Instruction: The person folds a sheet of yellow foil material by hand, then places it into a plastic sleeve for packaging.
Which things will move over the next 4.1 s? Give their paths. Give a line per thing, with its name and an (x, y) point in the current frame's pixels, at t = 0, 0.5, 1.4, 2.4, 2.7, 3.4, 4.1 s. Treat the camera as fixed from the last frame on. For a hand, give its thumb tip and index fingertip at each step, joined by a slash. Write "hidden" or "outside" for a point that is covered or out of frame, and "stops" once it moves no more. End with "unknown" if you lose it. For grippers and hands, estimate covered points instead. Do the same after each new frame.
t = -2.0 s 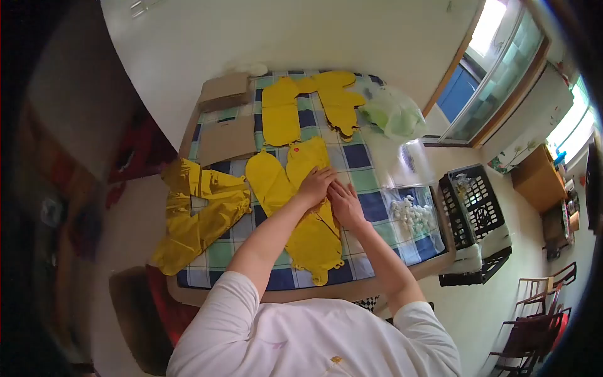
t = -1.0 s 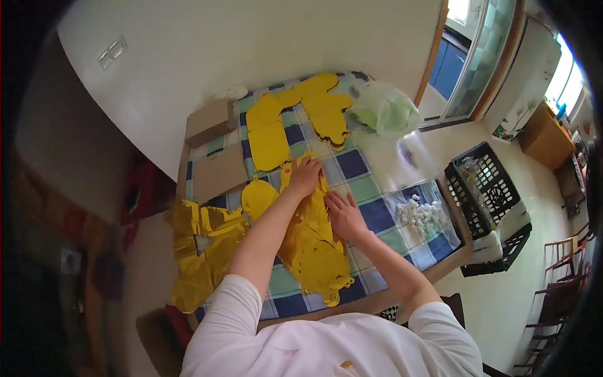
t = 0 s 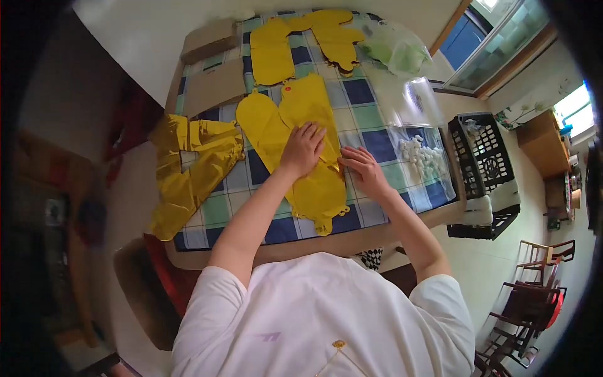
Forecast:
yellow foil letter balloon: (305, 156) (304, 155) (302, 152) (303, 152) (306, 149) (315, 149) (309, 151)
left hand: (322, 143)/(324, 129) (324, 146)/(324, 131) (271, 108)/(259, 102) (260, 105)/(272, 105) (260, 103)/(281, 101) (310, 135)/(301, 118) (296, 124)/(292, 110)
right hand: (355, 169)/(341, 160) (365, 201)/(351, 191) (323, 137)/(315, 123) (323, 139)/(315, 124) (321, 138)/(316, 124) (331, 132)/(325, 116) (318, 134)/(314, 123)

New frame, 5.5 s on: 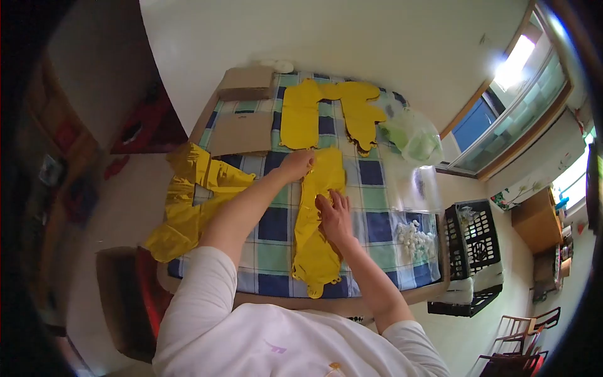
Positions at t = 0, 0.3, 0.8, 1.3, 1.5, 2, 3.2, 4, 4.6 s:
left hand: (308, 166)/(308, 162) (308, 187)/(310, 177) (315, 211)/(314, 191) (311, 210)/(310, 191) (311, 207)/(309, 189) (313, 202)/(316, 184) (308, 213)/(307, 195) (293, 258)/(294, 243) (295, 185)/(292, 192)

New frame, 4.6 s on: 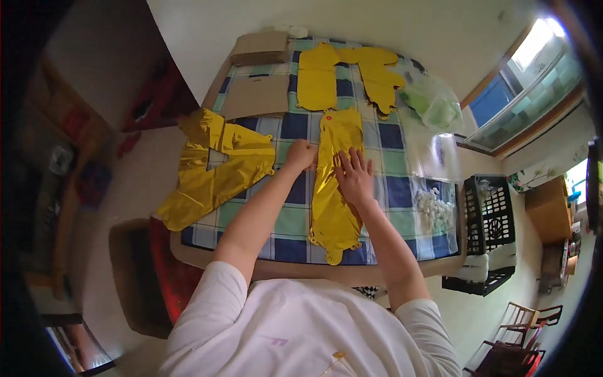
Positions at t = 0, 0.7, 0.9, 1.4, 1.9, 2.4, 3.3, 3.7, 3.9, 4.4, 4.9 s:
left hand: (313, 147)/(310, 155) (338, 202)/(338, 180) (338, 203)/(336, 181) (338, 202)/(336, 181) (339, 203)/(337, 182) (340, 203)/(336, 181) (330, 178)/(330, 167) (331, 168)/(326, 147) (332, 176)/(325, 154) (311, 245)/(311, 219) (271, 128)/(271, 111)
right hand: (340, 169)/(344, 152) (339, 168)/(343, 152) (339, 148)/(340, 137) (318, 140)/(323, 136) (319, 136)/(325, 133) (319, 135)/(321, 133) (342, 146)/(347, 130) (344, 146)/(349, 131) (344, 147)/(348, 131) (342, 145)/(348, 129) (371, 172)/(374, 159)

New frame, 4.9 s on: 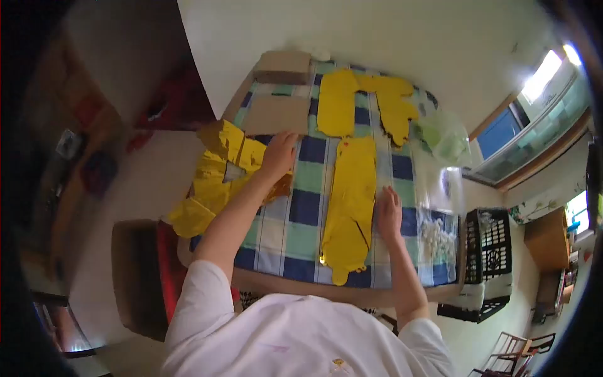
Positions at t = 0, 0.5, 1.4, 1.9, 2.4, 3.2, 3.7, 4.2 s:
yellow foil letter balloon: (351, 205) (351, 205) (351, 205) (351, 205) (351, 205) (357, 176) (350, 227) (346, 229)
brown cardboard sheet: (276, 115) (278, 115) (282, 113) (351, 218) (350, 217) (350, 218) (326, 200) (319, 215)
left hand: (291, 149)/(293, 132) (278, 138)/(277, 135) (284, 129)/(286, 122) (342, 233)/(347, 215) (336, 230)/(339, 213) (332, 232)/(335, 215) (324, 233)/(333, 212) (312, 211)/(316, 200)
right hand: (381, 201)/(385, 188) (379, 201)/(383, 189) (384, 199)/(387, 190) (377, 216)/(385, 198) (371, 222)/(376, 205) (379, 172)/(381, 170) (371, 198)/(368, 185) (359, 213)/(359, 196)

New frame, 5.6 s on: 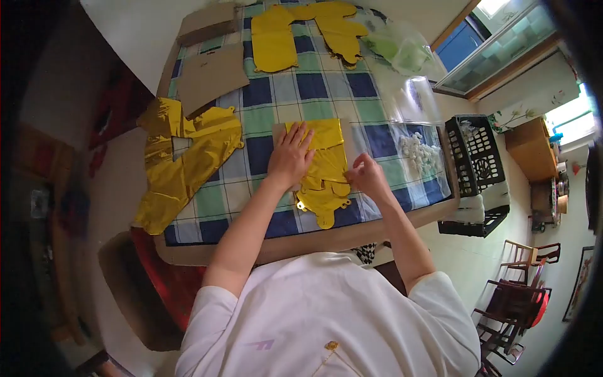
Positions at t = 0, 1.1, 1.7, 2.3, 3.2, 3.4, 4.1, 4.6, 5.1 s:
yellow foil letter balloon: (320, 166) (316, 125) (319, 113) (311, 118) (306, 114) (317, 113) (325, 151) (312, 112) (312, 112)
brown cardboard sheet: (347, 156) (345, 169) (329, 165) (321, 169) (334, 168) stops
left hand: (311, 151)/(310, 131) (304, 117)/(301, 101) (305, 117)/(301, 101) (275, 103)/(274, 97) (284, 94)/(281, 91) (298, 95)/(299, 90) (291, 156)/(303, 127) (274, 128)/(270, 121) (300, 184)/(304, 166)
right hand: (347, 174)/(355, 165) (379, 164)/(383, 163) (350, 162)/(354, 145) (327, 174)/(325, 152) (336, 172)/(336, 152) stops

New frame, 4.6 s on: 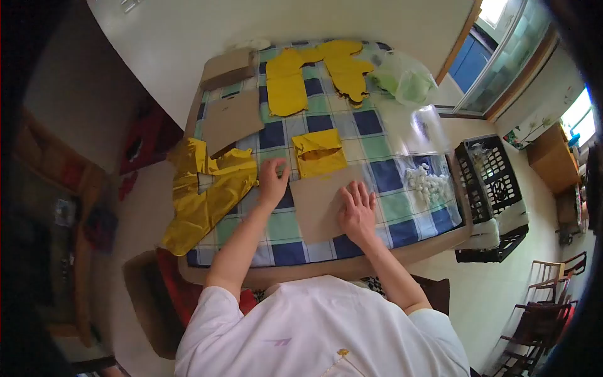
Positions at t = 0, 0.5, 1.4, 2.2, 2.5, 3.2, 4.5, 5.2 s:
yellow foil letter balloon: (319, 155) (319, 155) (319, 155) (319, 155) (319, 155) (319, 155) (325, 194) (323, 195)
left hand: (286, 168)/(283, 162) (309, 219)/(312, 202) (309, 223)/(312, 206) (292, 194)/(287, 178) (313, 214)/(314, 198) (312, 215)/(313, 199) (305, 215)/(306, 196) (298, 208)/(303, 198)
right hand: (344, 209)/(345, 189) (343, 208)/(343, 188) (348, 215)/(351, 193) (350, 213)/(349, 193) (351, 213)/(349, 193) (345, 154)/(343, 140) (314, 193)/(308, 177) (316, 200)/(307, 182)

